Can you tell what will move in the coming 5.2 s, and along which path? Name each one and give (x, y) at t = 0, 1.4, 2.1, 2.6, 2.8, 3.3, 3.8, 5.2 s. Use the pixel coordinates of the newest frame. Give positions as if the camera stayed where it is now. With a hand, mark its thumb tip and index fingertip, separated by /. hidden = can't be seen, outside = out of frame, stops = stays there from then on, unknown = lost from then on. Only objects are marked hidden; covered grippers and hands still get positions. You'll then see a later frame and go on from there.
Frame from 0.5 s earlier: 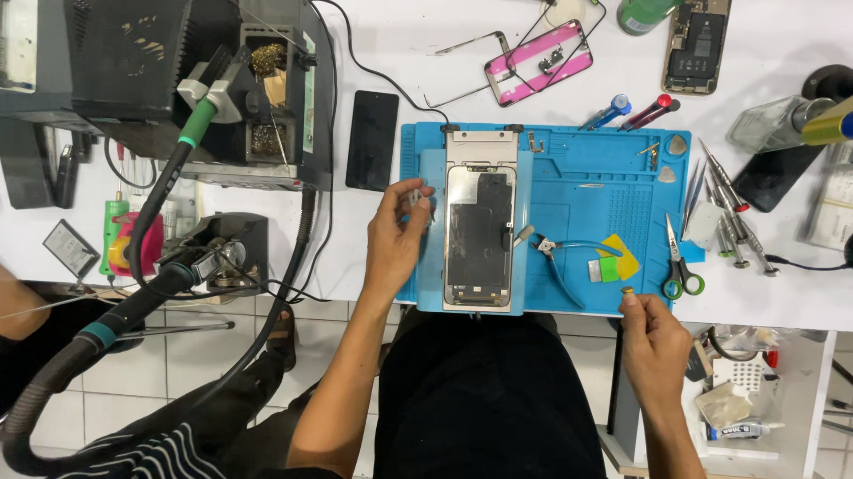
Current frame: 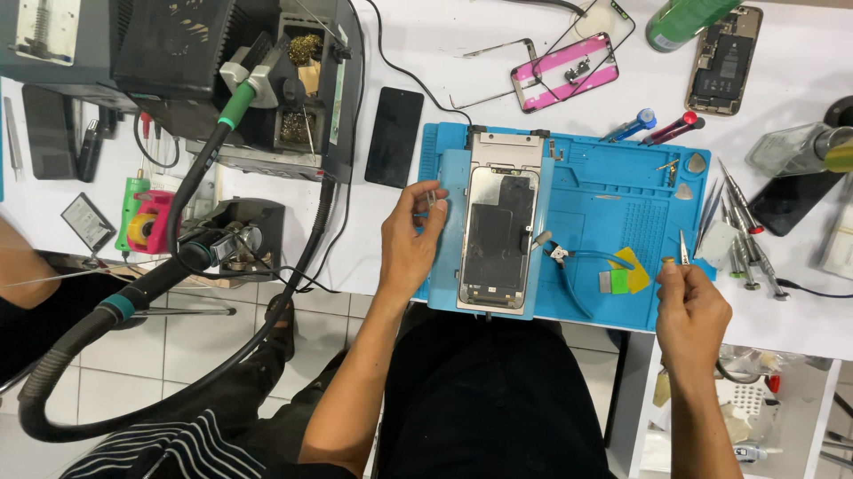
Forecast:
small silver metal wire handle: (429, 200) (420, 209) (412, 218) (406, 226) (403, 229) (398, 240) (393, 251) (376, 287)
small yellow cutting-wire spool: (668, 261) (677, 222) (667, 217) (660, 217) (655, 214) (645, 209) (635, 208) (599, 206)
left hand: (441, 203)/(439, 187) (432, 215)/(429, 198) (422, 222)/(421, 206) (416, 229)/(415, 213) (414, 233)/(413, 217) (407, 244)/(407, 228) (402, 255)/(401, 240) (386, 289)/(382, 270)
right hand: (672, 264)/(658, 287) (683, 226)/(668, 246) (670, 218)/(656, 240) (662, 219)/(650, 241) (658, 216)/(647, 240) (650, 214)/(637, 234) (638, 212)/(626, 233) (607, 206)/(594, 229)

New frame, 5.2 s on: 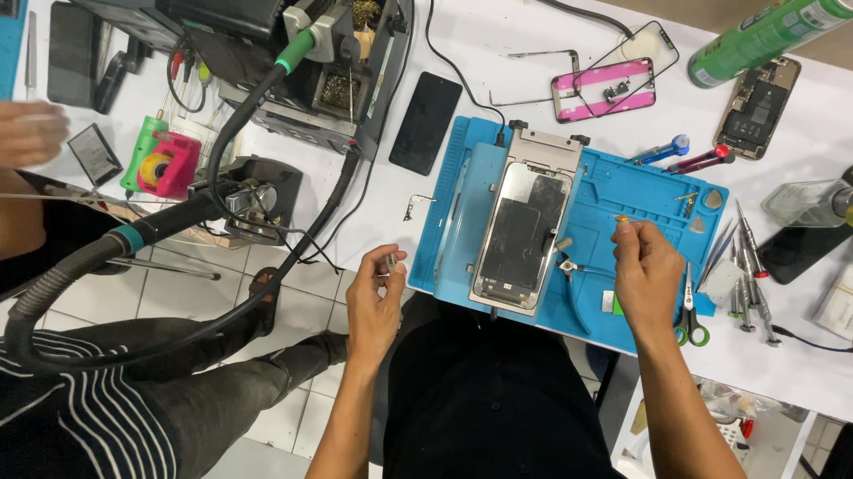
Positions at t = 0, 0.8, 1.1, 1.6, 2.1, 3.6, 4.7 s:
small silver metal wire handle: (388, 263) (382, 282) (381, 289) (377, 296) (350, 215) (365, 165) (409, 163)
small yellow cutting-wire spool: (621, 220) (606, 217) (602, 216) (594, 214) (591, 217) (593, 242) (601, 298)
left hand: (398, 267)/(396, 248) (393, 287)/(390, 268) (391, 293)/(388, 276) (386, 301)/(384, 284) (360, 218)/(353, 205) (374, 168)/(366, 152) (420, 169)/(417, 154)
right hand: (630, 221)/(612, 242) (616, 216)/(598, 238) (610, 215)/(594, 238) (602, 216)/(586, 238) (596, 222)/(585, 243) (599, 246)/(584, 265) (606, 301)/(589, 321)

